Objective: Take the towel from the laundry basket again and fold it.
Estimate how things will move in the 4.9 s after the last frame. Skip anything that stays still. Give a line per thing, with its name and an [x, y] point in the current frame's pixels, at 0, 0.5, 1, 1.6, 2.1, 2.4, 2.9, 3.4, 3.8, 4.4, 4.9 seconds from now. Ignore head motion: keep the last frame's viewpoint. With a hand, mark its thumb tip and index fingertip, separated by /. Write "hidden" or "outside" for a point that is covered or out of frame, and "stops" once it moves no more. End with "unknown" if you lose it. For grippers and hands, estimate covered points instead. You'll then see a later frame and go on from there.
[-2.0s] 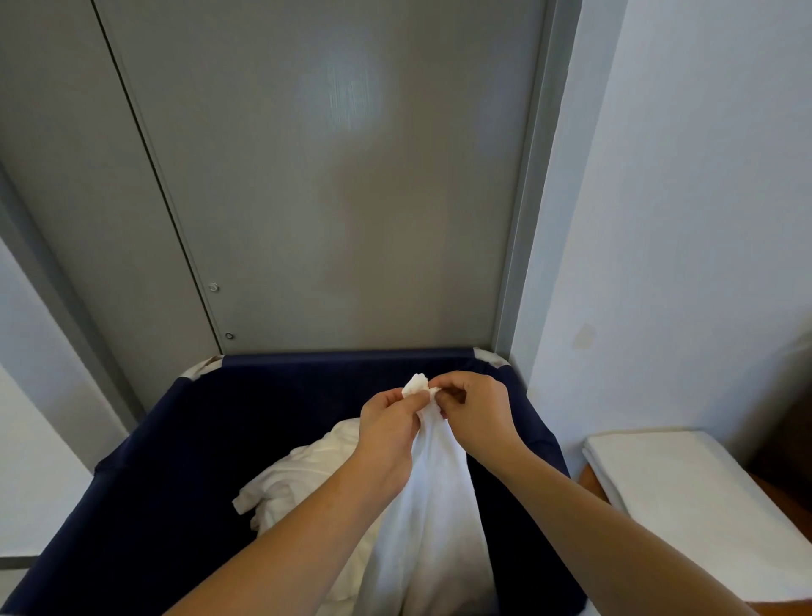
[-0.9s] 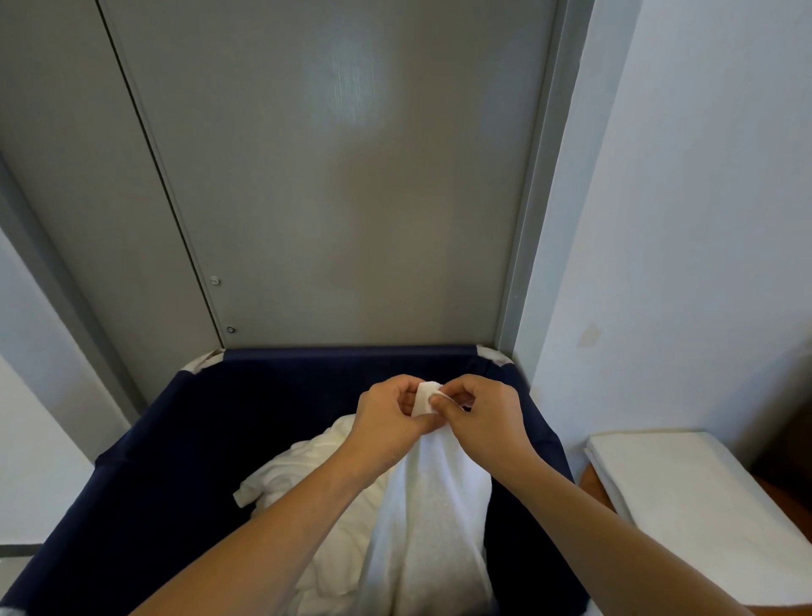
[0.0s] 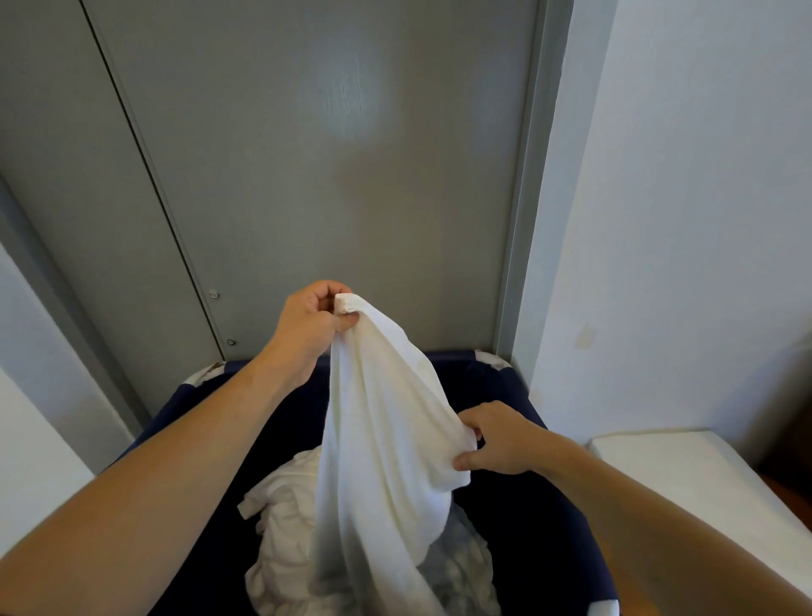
white towel: [387, 451] [387, 444] [397, 414] [427, 365] [432, 335] [427, 339] [458, 321] outside hidden outside outside
left hand: [354, 320]/[353, 302] [324, 327]/[325, 311] [288, 267]/[285, 256] [305, 210]/[307, 208] [298, 178]/[302, 183] [277, 175]/[278, 198] [259, 37]/[271, 69] outside outside outside outside
right hand: [449, 465]/[453, 447] [471, 457]/[488, 439] [498, 323]/[514, 314] [539, 216]/[547, 214] [567, 150]/[569, 179] [560, 151]/[581, 185] outside/[761, 62] unknown

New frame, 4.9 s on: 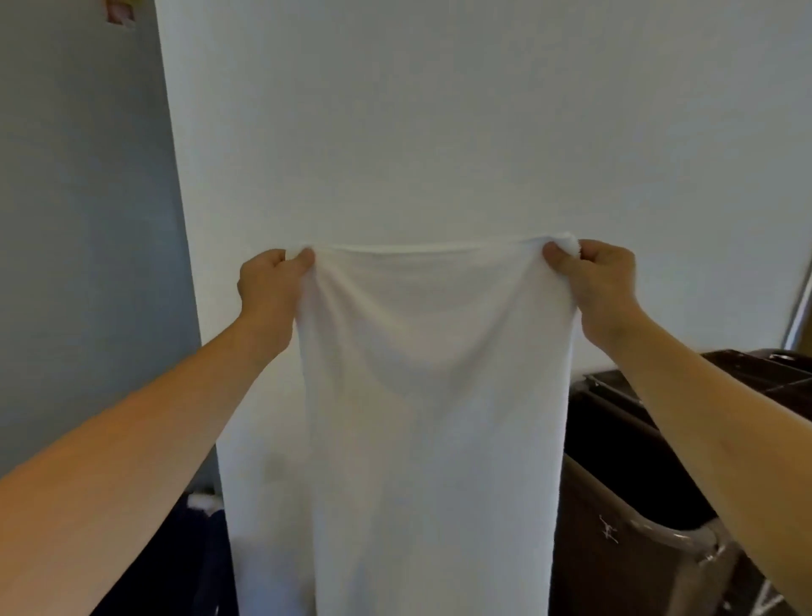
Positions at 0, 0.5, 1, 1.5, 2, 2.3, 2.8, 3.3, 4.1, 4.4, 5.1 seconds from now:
white towel: [436, 419] [453, 455] outside outside outside outside outside outside [428, 615] outside outside
left hand: [312, 249]/[306, 264] [324, 374]/[319, 391] outside outside [335, 587]/[328, 594] outside outside outside outside outside outside
right hand: [542, 245]/[558, 274] [551, 367]/[548, 374] outside [568, 594]/[571, 590] [467, 534]/[471, 531] [469, 594]/[474, 591] outside [454, 567]/[451, 575] [444, 522]/[445, 516] [453, 560]/[460, 561] outside

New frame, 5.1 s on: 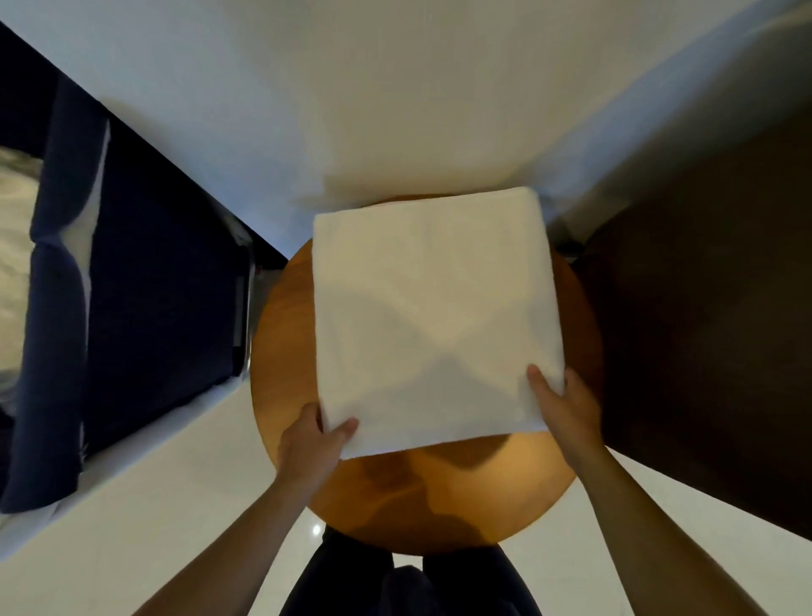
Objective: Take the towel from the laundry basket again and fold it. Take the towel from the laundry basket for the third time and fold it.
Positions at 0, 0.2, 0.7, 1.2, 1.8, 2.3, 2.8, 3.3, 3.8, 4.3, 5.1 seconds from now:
white towel: [434, 321] [433, 321] [429, 311] [423, 315] [404, 298] stops
white towel: [15, 254] [15, 254] [15, 254] [15, 254] [15, 254] [15, 254] [15, 254] [15, 254] [15, 254] [15, 254] outside
left hand: [357, 416]/[335, 413] [356, 411]/[331, 397] [395, 377]/[372, 327] [395, 293]/[371, 246] [378, 343]/[361, 301] [194, 499]/[170, 372] unknown
right hand: [529, 368]/[541, 374] [523, 374]/[537, 377] [470, 351]/[507, 317] [465, 291]/[501, 260] [440, 372]/[469, 334] [428, 491]/[478, 363] outside outside outside [16, 339]/[31, 346] outside

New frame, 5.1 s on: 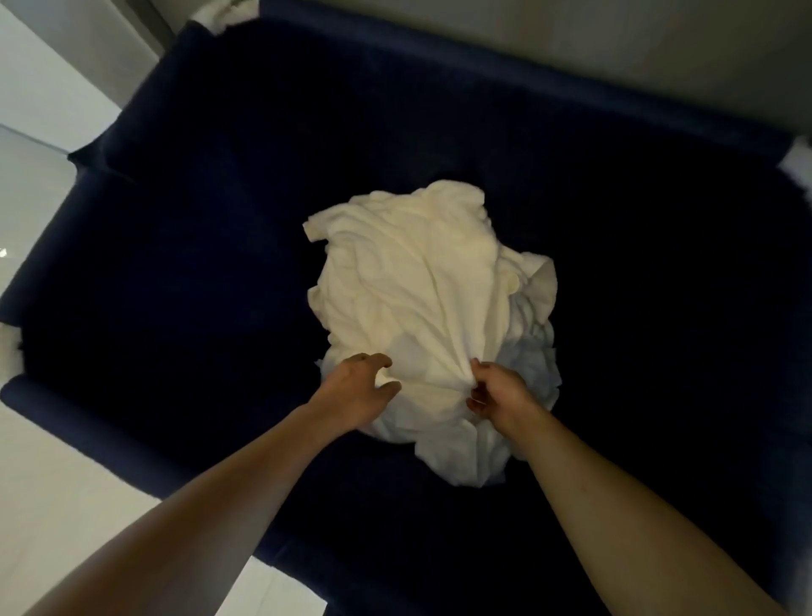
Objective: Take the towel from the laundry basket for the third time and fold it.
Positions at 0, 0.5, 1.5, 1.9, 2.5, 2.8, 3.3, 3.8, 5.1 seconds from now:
white towel: [412, 290] [430, 310] [605, 383] [551, 298] [717, 356] [747, 322] [780, 479] outside [802, 467]
left hand: [397, 382]/[387, 360] [465, 308]/[516, 177] unknown
right hand: [469, 362]/[467, 369] [534, 207]/[472, 260] unknown

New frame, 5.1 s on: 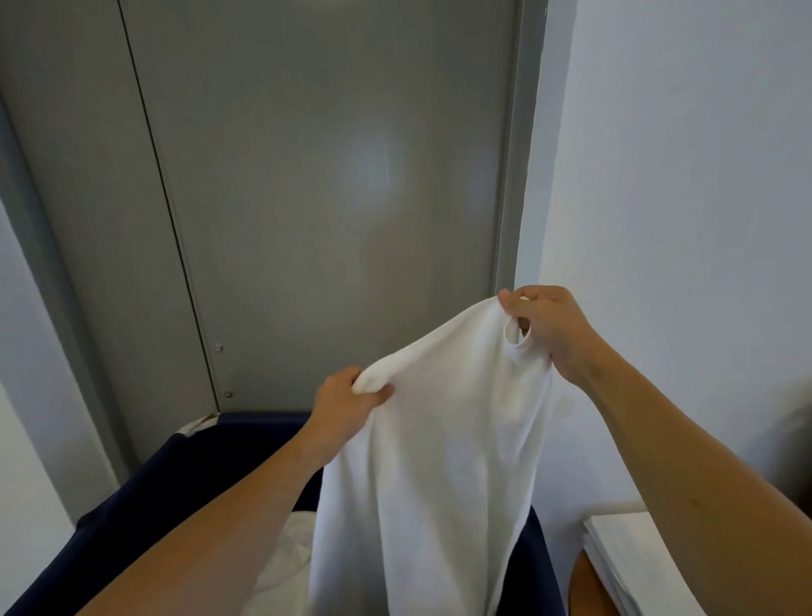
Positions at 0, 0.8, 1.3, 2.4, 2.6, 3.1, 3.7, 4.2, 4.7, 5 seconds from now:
white towel: [431, 464] [421, 492] [453, 465] [433, 475] [435, 476] [416, 481] [445, 476] [420, 494] [422, 475] [426, 485]
left hand: [393, 388]/[372, 394] [429, 338]/[422, 347] [410, 396]/[402, 422] [396, 384]/[392, 409] [382, 360]/[367, 384] [433, 312]/[413, 335] [396, 372]/[396, 394] [438, 325]/[434, 349] [412, 345]/[428, 366] [373, 372]/[365, 392]
right hand: [498, 293]/[524, 320] [412, 376]/[424, 390] [497, 275]/[515, 299] [493, 289]/[499, 308] [493, 305]/[500, 326] [420, 348]/[424, 358] [487, 298]/[512, 327] [437, 351]/[427, 343] [441, 305]/[470, 332] [488, 307]/[514, 337]

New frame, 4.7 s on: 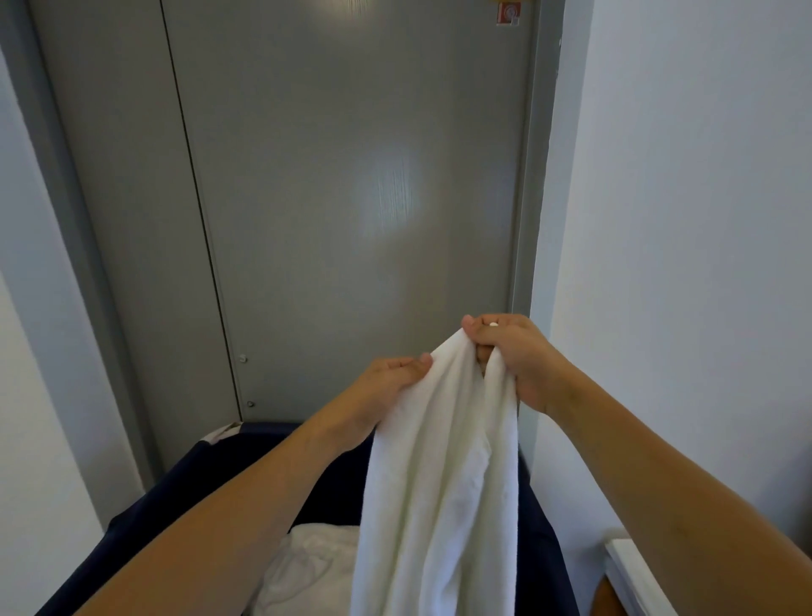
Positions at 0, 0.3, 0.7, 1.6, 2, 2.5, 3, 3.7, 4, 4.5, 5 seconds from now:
white towel: [441, 483] [444, 493] [425, 504] [433, 520] [469, 484] [472, 525] [438, 568] [445, 556] [452, 547] [459, 527] [457, 529]
left hand: [432, 357]/[446, 378] [395, 383]/[387, 401] [451, 339]/[444, 359] [448, 364]/[445, 384] [404, 409]/[389, 425] [460, 387]/[459, 380] [470, 443]/[476, 420] [446, 425]/[446, 419] [448, 410]/[455, 415] [452, 381]/[464, 387] [459, 403]/[458, 400]
right hand: [459, 319]/[488, 346] [505, 323]/[530, 351] [436, 366]/[430, 370] [430, 388]/[424, 391] [487, 342]/[494, 367] [461, 356]/[464, 379] [467, 436]/[457, 430] [462, 423]/[447, 412] [456, 414]/[448, 400] [454, 380]/[458, 381] [454, 393]/[461, 400]

